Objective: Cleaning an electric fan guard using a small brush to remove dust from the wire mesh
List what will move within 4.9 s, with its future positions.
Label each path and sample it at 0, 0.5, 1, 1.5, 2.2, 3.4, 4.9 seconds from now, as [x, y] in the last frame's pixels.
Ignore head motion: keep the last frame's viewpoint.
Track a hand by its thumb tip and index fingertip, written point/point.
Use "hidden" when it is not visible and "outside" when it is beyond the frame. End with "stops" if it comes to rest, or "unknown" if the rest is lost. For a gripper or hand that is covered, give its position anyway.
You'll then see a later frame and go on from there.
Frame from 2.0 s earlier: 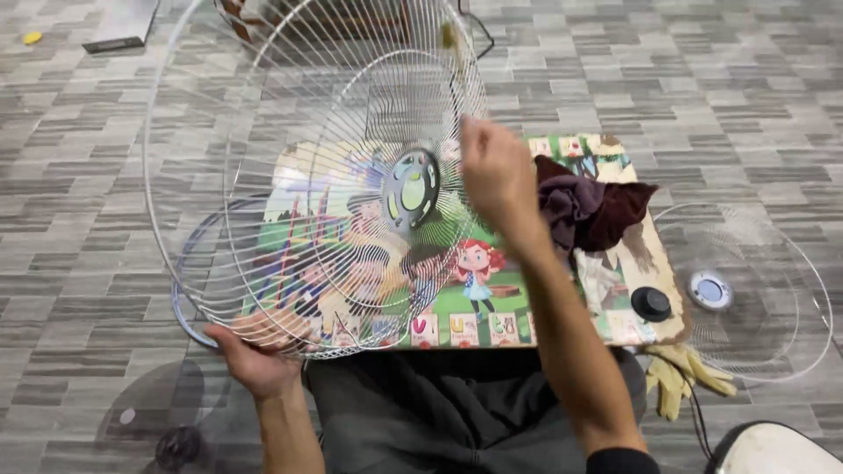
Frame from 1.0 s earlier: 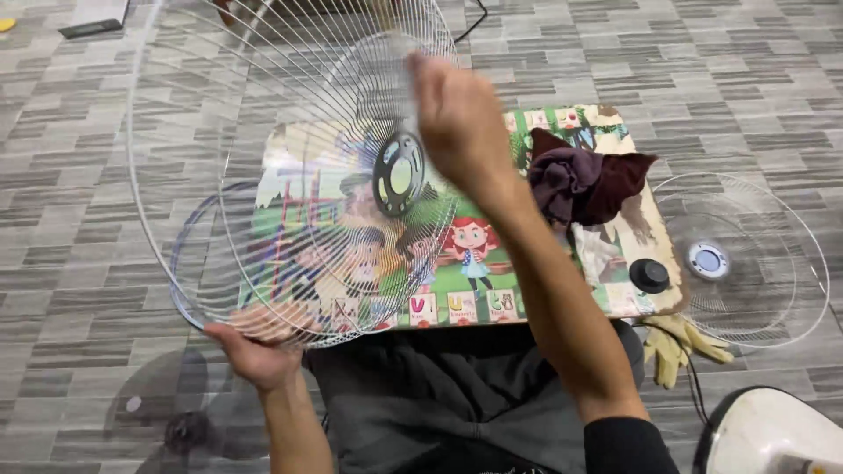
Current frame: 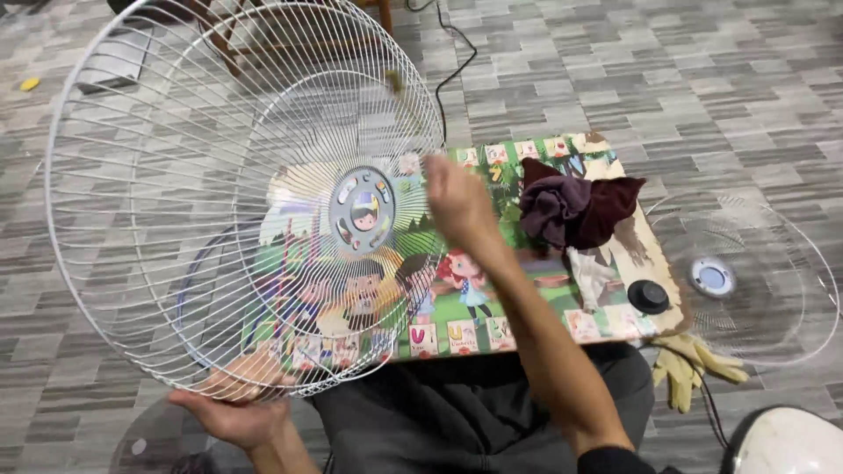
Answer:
white wire fan guard with open slotted hub: [270, 198] [287, 197] [261, 200] [250, 217] [262, 206] [274, 211] [307, 214]
small yellow brush with white handle: [412, 125] [427, 100] [428, 162] [420, 117] [445, 191] [460, 266] [493, 192]
left hand: [172, 400]/[170, 338] [183, 399]/[224, 380] [171, 409]/[215, 391] [208, 420]/[175, 439] [161, 420]/[227, 426] [100, 337]/[137, 345] [144, 317]/[177, 337]
right hand: [434, 154]/[430, 186] [435, 128]/[437, 161] [436, 183]/[438, 219] [437, 156]/[436, 185] [454, 218]/[454, 243] [483, 271]/[499, 286] [513, 217]/[518, 236]

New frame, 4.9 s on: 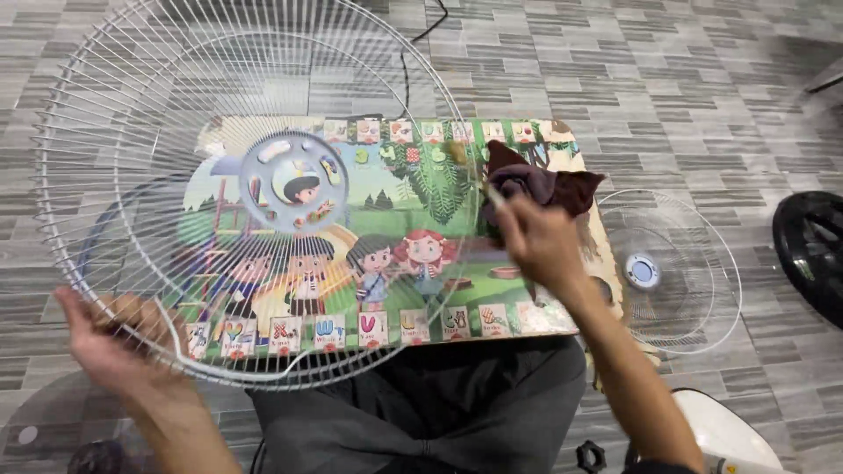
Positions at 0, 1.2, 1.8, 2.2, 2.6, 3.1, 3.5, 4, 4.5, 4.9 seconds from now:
white wire fan guard with open slotted hub: [270, 187] [274, 164] [282, 174] [293, 193] [331, 179] [332, 188] [332, 186] [334, 167] [333, 179] [298, 173]
small yellow brush with white handle: [482, 182] [489, 179] [478, 172] [486, 155] [287, 139] [328, 76] [296, 247] [339, 214] [287, 182] [337, 281]
left hand: [52, 301]/[97, 328] [73, 288]/[116, 300] [77, 297]/[125, 316] [75, 305]/[132, 342] [151, 302]/[199, 311] [131, 281]/[204, 313] [130, 254]/[204, 281] [141, 238]/[207, 265] [166, 237]/[226, 267] [139, 250]/[203, 271]
right hand: [500, 211]/[502, 232] [500, 223]/[501, 247] [500, 213]/[499, 226] [501, 193]/[501, 210] [357, 164]/[372, 182] [397, 160]/[403, 163] [372, 226]/[370, 214] [372, 237]/[392, 232] [364, 226]/[379, 227] [366, 288]/[390, 299]

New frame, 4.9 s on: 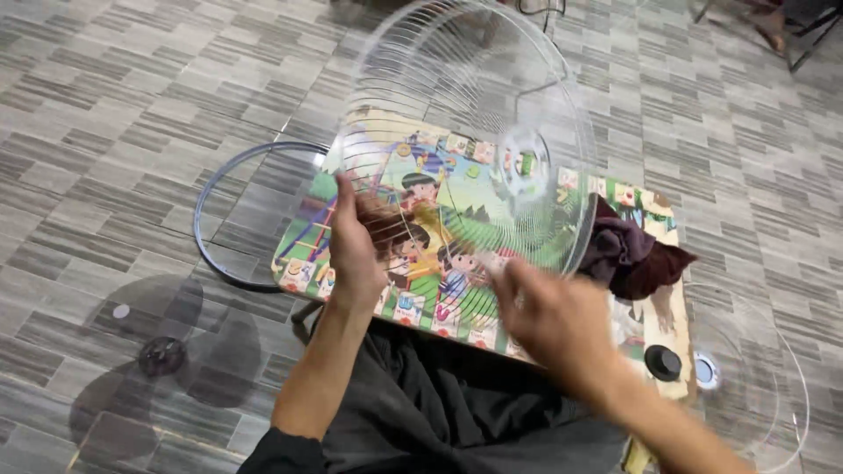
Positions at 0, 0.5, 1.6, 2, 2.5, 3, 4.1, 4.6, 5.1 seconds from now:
white wire fan guard with open slotted hub: [474, 155] [437, 88] [434, 79] [421, 94] [419, 84] [425, 95] [439, 129] [439, 108] [440, 118]
small yellow brush with white handle: [472, 253] [471, 251] [517, 268] [490, 282] [453, 272] [456, 264] [527, 276] [489, 293] [474, 291]
left hand: [334, 177]/[371, 209] [320, 214]/[364, 239] [311, 208]/[350, 231] [314, 225]/[362, 246] [325, 231]/[371, 250] [334, 221]/[376, 244] [305, 206]/[341, 230] [332, 228]/[371, 255] [324, 218]/[355, 236]
right hand: [495, 267]/[512, 283] [493, 294]/[496, 315] [509, 301]/[507, 322] [500, 302]/[497, 327] [474, 311]/[472, 324] [458, 297]/[458, 323] [516, 312]/[513, 330] [483, 326]/[480, 342] [477, 312]/[476, 332]

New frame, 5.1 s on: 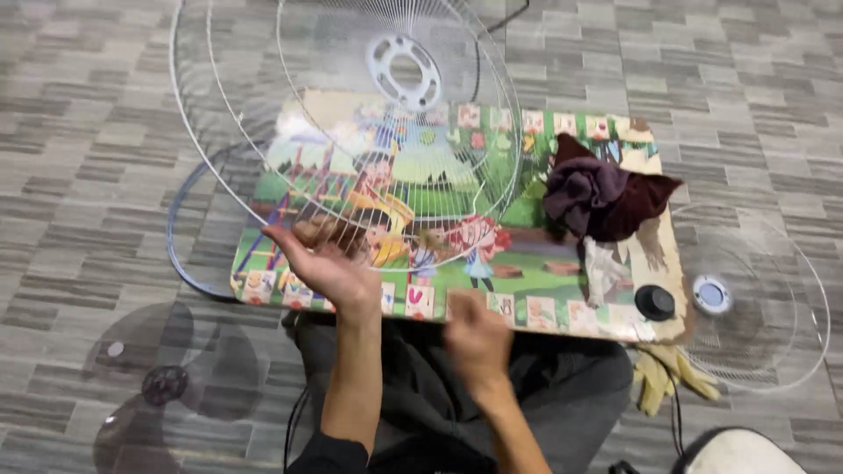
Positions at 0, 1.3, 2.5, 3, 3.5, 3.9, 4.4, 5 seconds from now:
white wire fan guard with open slotted hub: [362, 95] [410, 143] [404, 145] [391, 135] [385, 130] [364, 134] [310, 116] [352, 104]
small yellow brush with white handle: [444, 270] [429, 256] [449, 260] [423, 274] [421, 238] [456, 289] [464, 262] [503, 233]
left hand: [260, 229]/[302, 240] [239, 221]/[285, 242] [237, 220]/[285, 247] [236, 213]/[285, 243] [252, 222]/[314, 256] [249, 221]/[301, 248] [231, 235]/[291, 245] [201, 220]/[255, 250]
right hand: [449, 291]/[453, 311] [472, 273]/[500, 287] [470, 273]/[501, 294] [457, 283]/[481, 297] [466, 261]/[486, 275] [486, 298]/[499, 313] [482, 289]/[487, 298] [499, 269]/[502, 293]

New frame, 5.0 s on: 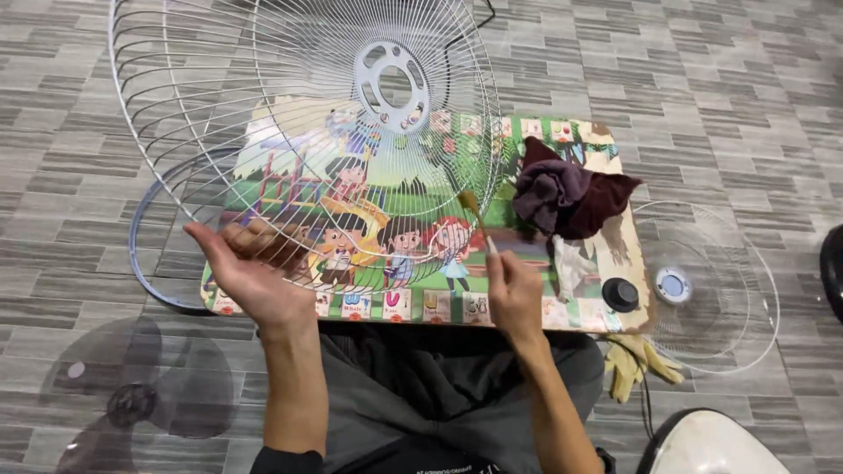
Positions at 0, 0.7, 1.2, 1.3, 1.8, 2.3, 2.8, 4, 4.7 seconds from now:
white wire fan guard with open slotted hub: [329, 105] [286, 79] [289, 77] [296, 91] [290, 93] [331, 114] [349, 111] [362, 129] [353, 134]
small yellow brush with white handle: [482, 229] [426, 253] [434, 235] [428, 241] [434, 261] [447, 271] [430, 259] [486, 259] [477, 283]
left hand: [177, 226]/[235, 255] [193, 238]/[252, 257] [200, 238]/[253, 256] [210, 240]/[258, 253] [212, 246]/[260, 257] [185, 233]/[230, 248] [188, 225]/[242, 259] [186, 235]/[226, 266] [188, 239]/[221, 254]
right hand: [480, 264]/[484, 287] [427, 277]/[429, 306] [431, 270]/[436, 299] [427, 272]/[429, 300] [441, 283]/[445, 309] [468, 295]/[471, 317] [457, 277]/[474, 298] [499, 279]/[507, 300] [506, 297]/[507, 305]

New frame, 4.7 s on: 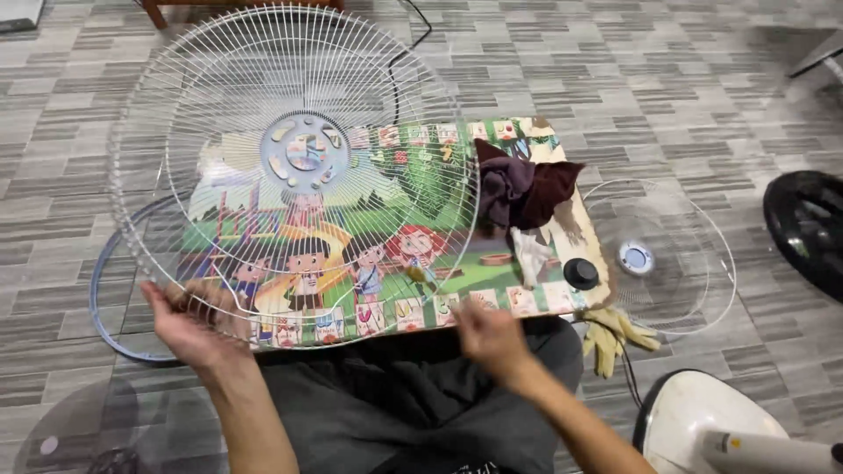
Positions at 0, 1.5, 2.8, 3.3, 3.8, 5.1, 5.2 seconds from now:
white wire fan guard with open slotted hub: [298, 169] [303, 167] [261, 154] [251, 159] [269, 162] [291, 171] [293, 162]
small yellow brush with white handle: [441, 295] [473, 271] [412, 281] [379, 319] [400, 309] [491, 275] [435, 294]
left hand: [139, 294]/[175, 305] [173, 266]/[206, 260] [178, 290]/[229, 284] [184, 294]/[238, 292] [167, 290]/[221, 290] [145, 308]/[198, 300] [145, 304]/[198, 304]
right hand: [471, 304]/[473, 312] [455, 302]/[460, 322] [411, 315]/[413, 337] [399, 335]/[402, 353] [413, 332]/[413, 349] [473, 313]/[467, 322] [454, 313]/[453, 327]

